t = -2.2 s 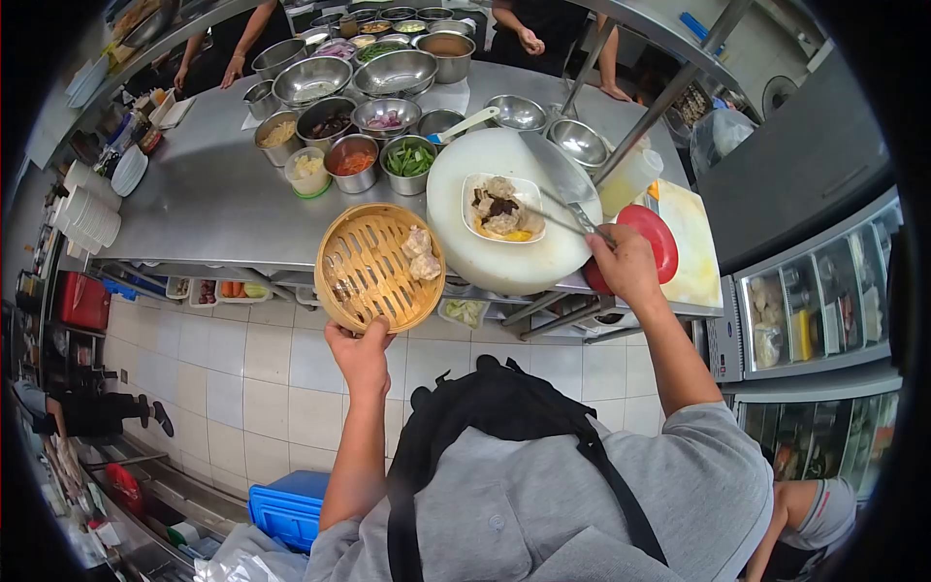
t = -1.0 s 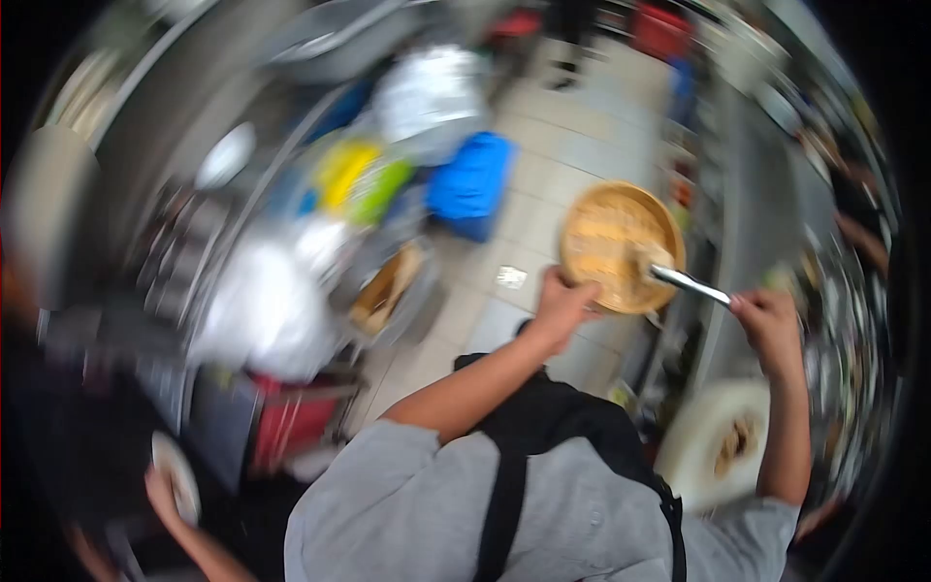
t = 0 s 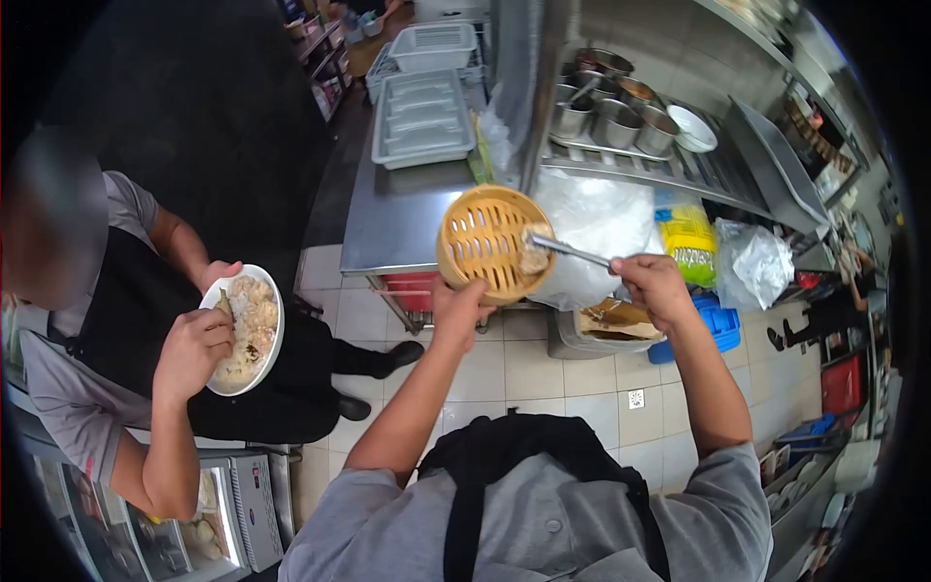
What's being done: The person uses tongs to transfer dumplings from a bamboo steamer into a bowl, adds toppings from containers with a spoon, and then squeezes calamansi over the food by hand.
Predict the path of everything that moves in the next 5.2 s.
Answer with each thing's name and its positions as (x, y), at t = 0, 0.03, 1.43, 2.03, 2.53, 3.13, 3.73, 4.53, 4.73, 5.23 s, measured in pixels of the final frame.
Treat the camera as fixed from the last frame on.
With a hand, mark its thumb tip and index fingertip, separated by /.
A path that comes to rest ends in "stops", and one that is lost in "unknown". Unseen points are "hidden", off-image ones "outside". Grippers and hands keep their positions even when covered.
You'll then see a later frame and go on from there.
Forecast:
round bamboo steamer basket: (496, 244) (484, 238) (380, 124) (328, 112) (336, 69) (373, 33) (400, 22) (401, 31) (388, 46) (328, 120)
metal tongs: (570, 252) (562, 240) (393, 116) (349, 102) (354, 62) (388, 26) (405, 12) (378, 24) (358, 35) (291, 110)
steamed dumpling: (537, 237) (525, 227) (382, 110) (341, 99) (347, 58) (382, 23) (403, 10) (381, 19) (362, 29) (301, 96)
steamed dumpling: (534, 260) (522, 253) (384, 139) (333, 121) (345, 71) (382, 35) (404, 26) (398, 40) (382, 58) (317, 135)
left hand: (488, 282)/(474, 270) (475, 272)/(459, 262) (357, 131)/(365, 135) (314, 119)/(322, 121) (323, 75)/(334, 79) (361, 37)/(369, 41) (389, 25)/(397, 29) (389, 33)/(401, 36) (377, 44)/(390, 49) (326, 108)/(335, 118)
right hand: (618, 267)/(622, 280) (603, 255)/(608, 268) (401, 116)/(411, 122) (356, 101)/(364, 107) (360, 60)/(367, 65) (393, 26)/(399, 31) (403, 12)/(410, 19) (371, 29)/(376, 35) (349, 42)/(354, 49) (277, 119)/(281, 134)

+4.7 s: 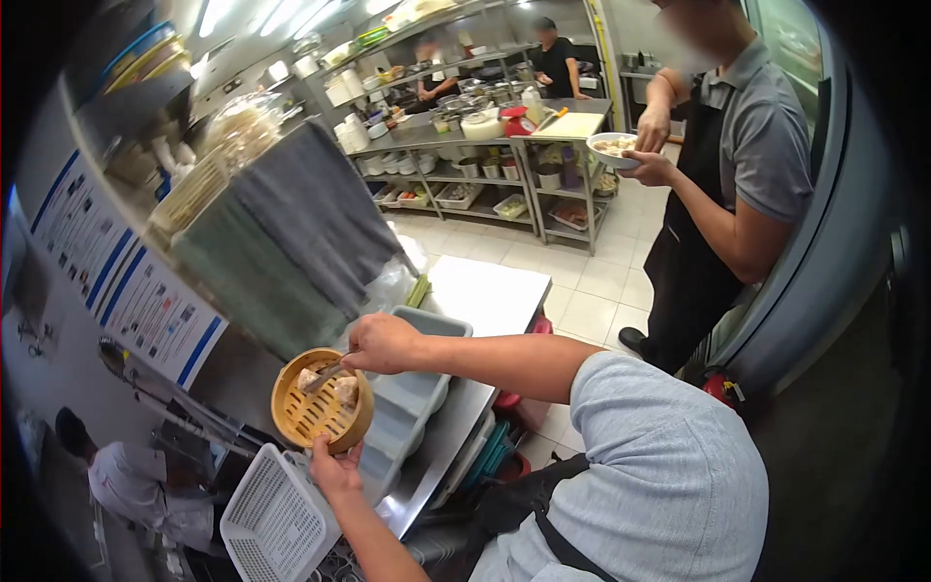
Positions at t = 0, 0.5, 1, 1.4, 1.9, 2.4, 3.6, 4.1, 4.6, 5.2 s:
round bamboo steamer basket: (321, 400) (475, 304) (495, 283) (467, 302) (389, 371) (342, 438) (280, 491) (299, 437) (417, 282) (462, 221)
metal tongs: (326, 374) (500, 260) (517, 249) (490, 260) (399, 336) (350, 390) (220, 476) (289, 336) (485, 162) (476, 149)
steamed dumpling: (308, 381) (477, 261) (493, 250) (464, 262) (372, 351) (327, 407) (226, 490) hidden hidden hidden
steamed dumpling: (346, 390) (500, 303) (521, 291) (494, 303) (419, 356) (368, 417) (290, 472) (323, 437) (439, 285) (481, 218)
left hand: (319, 433)/(321, 423) (469, 332)/(469, 326) (488, 311)/(485, 303) (463, 334)/(461, 324) (397, 399)/(395, 395) (356, 460)/(352, 455) (289, 510)/(293, 507) (300, 466)/(297, 457) (416, 294)/(410, 298) (467, 231)/(457, 235)
right hand: (348, 363)/(359, 353) (523, 259)/(530, 260) (538, 249)/(541, 251) (513, 259)/(516, 257) (422, 315)/(429, 313) (366, 370)/(374, 362) (228, 468)/(234, 457) (314, 320)/(328, 321) (504, 159)/(509, 165) (492, 143)/(497, 148)

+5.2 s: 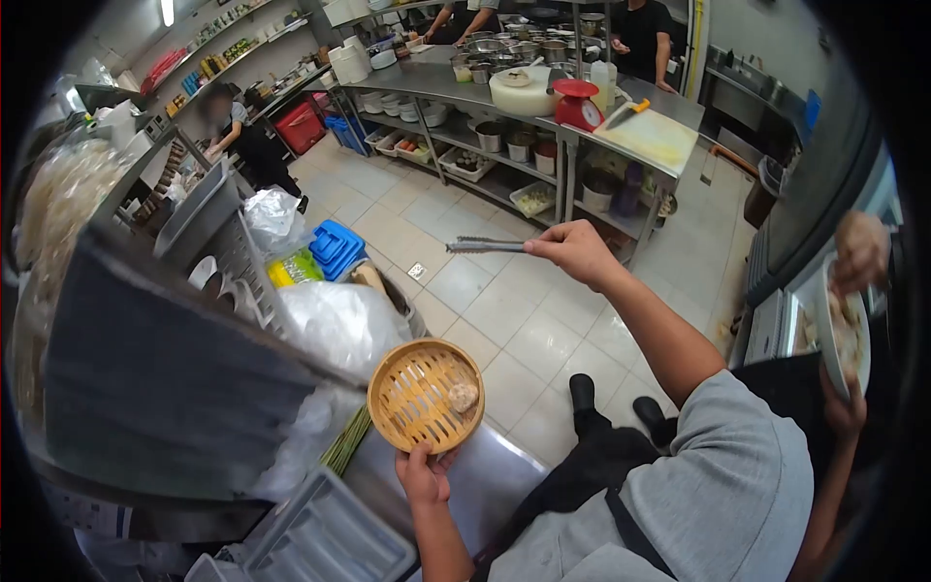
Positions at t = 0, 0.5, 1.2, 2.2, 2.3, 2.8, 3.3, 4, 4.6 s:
round bamboo steamer basket: (425, 397) (506, 255) (479, 125) (474, 85) (469, 90) (452, 96) (460, 91) (464, 68) (479, 101)
metal tongs: (489, 244) (561, 135) (512, 96) (520, 31) (518, 32) (515, 45) (530, 39) (516, 38) (518, 54)
steamed dumpling: (463, 396) (534, 253) (501, 124) (506, 34) (505, 35) (504, 49) hidden hidden hidden
left hand: (427, 443)/(412, 423) (514, 280)/(495, 275) (482, 137)/(468, 143) (474, 89)/(470, 95) (468, 93)/(464, 100) (451, 100)/(447, 106) (456, 96)/(451, 102) (461, 75)/(458, 79) (474, 104)/(472, 111)
right hand: (530, 243)/(540, 247) (583, 136)/(586, 143) (529, 92)/(530, 88) (529, 27)/(536, 30) (528, 30)/(535, 32) (523, 42)/(532, 45) (525, 38)/(533, 41) (525, 35)/(529, 36) (529, 49)/(533, 50)

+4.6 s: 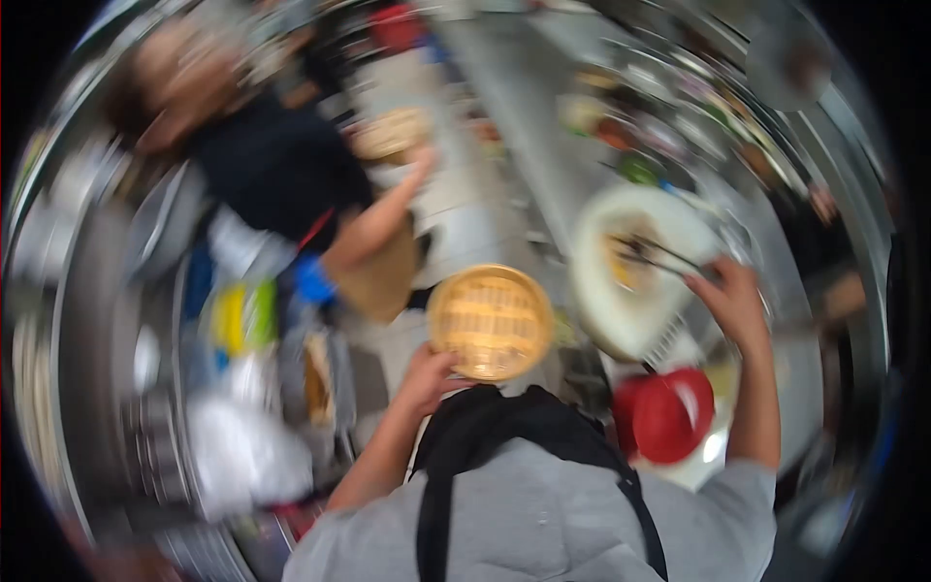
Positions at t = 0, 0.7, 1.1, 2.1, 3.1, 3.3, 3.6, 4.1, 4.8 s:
round bamboo steamer basket: (490, 322) (315, 520) (292, 580) hidden hidden hidden (324, 559) outside outside
metal tongs: (662, 258) (267, 457) (252, 482) (641, 80) hidden hidden hidden hidden hidden
left hand: (457, 354)/(461, 339) (326, 539)/(316, 528) outside (273, 414)/(275, 408) unknown
right hand: (691, 281)/(702, 272) (278, 466)/(281, 444) (265, 482)/(264, 465) (644, 91)/(639, 93) (631, 41)/(633, 47) (570, 5)/(574, 4) (285, 259)/(285, 253) (325, 504)/(323, 495) (259, 576)/(260, 568)

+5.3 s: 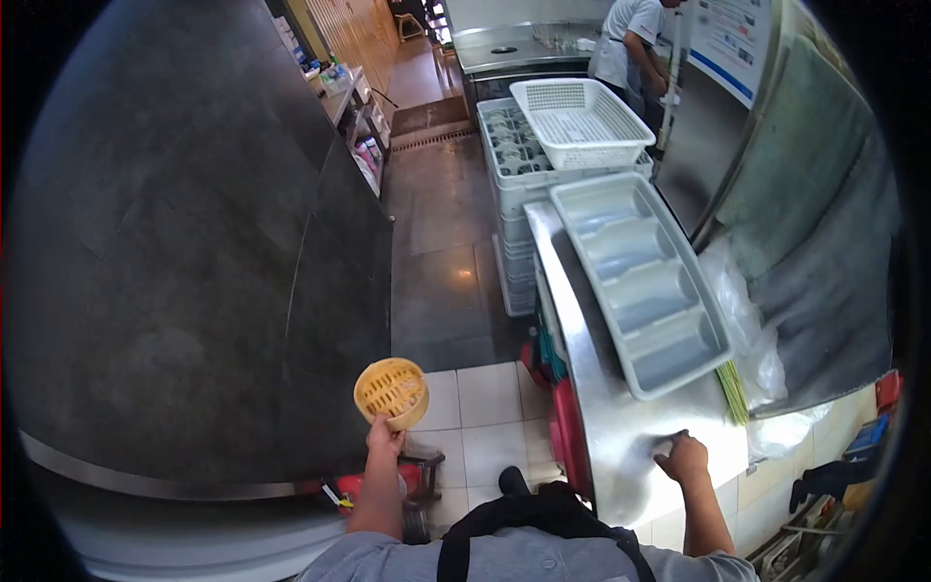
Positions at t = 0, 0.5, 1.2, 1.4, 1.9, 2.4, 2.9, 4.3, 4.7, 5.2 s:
round bamboo steamer basket: (391, 394) (372, 260) (347, 224) (363, 160) (420, 100) (486, 63) (517, 43) hidden hidden hidden
left hand: (385, 412)/(386, 409) (361, 282)/(366, 284) (338, 239)/(344, 241) (352, 173)/(357, 176) (408, 106)/(412, 111) (475, 61)/(478, 66) (513, 68)/(515, 74) (439, 278)/(455, 296) (502, 413)/(521, 429) (585, 578)/(601, 573)
right hand: (656, 456)/(673, 446) (545, 385)/(567, 390) (442, 215)/(456, 217) (478, 247)/(484, 253) (479, 227)/(481, 236) (486, 180)/(482, 188) (434, 159)/(428, 166) (320, 314)/(321, 318) (330, 359)/(330, 359) (402, 521)/(399, 522)

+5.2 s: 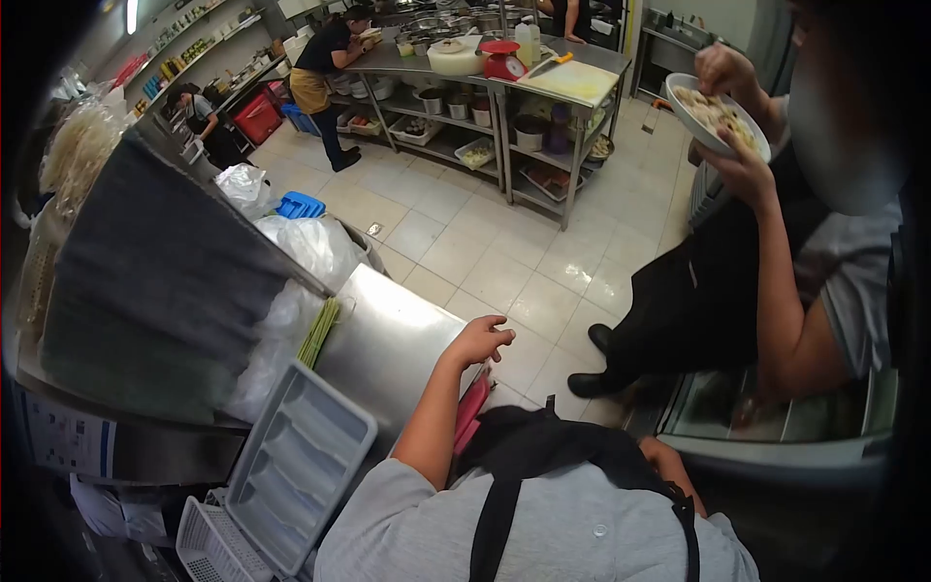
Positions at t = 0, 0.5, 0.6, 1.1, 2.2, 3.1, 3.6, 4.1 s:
left hand: (511, 337)/(502, 323) (500, 216)/(498, 217) (493, 195)/(489, 197) (536, 91)/(540, 91) (432, 48)/(434, 52) (431, 43)/(434, 45) (437, 49)/(441, 53) (436, 47)/(434, 56)
right hand: (626, 460)/(631, 457) (586, 268)/(589, 269) (587, 246)/(592, 247) (623, 278)/(625, 278) (482, 39)/(484, 41) (461, 33)/(462, 36) (471, 31)/(472, 35) (473, 29)/(473, 32)

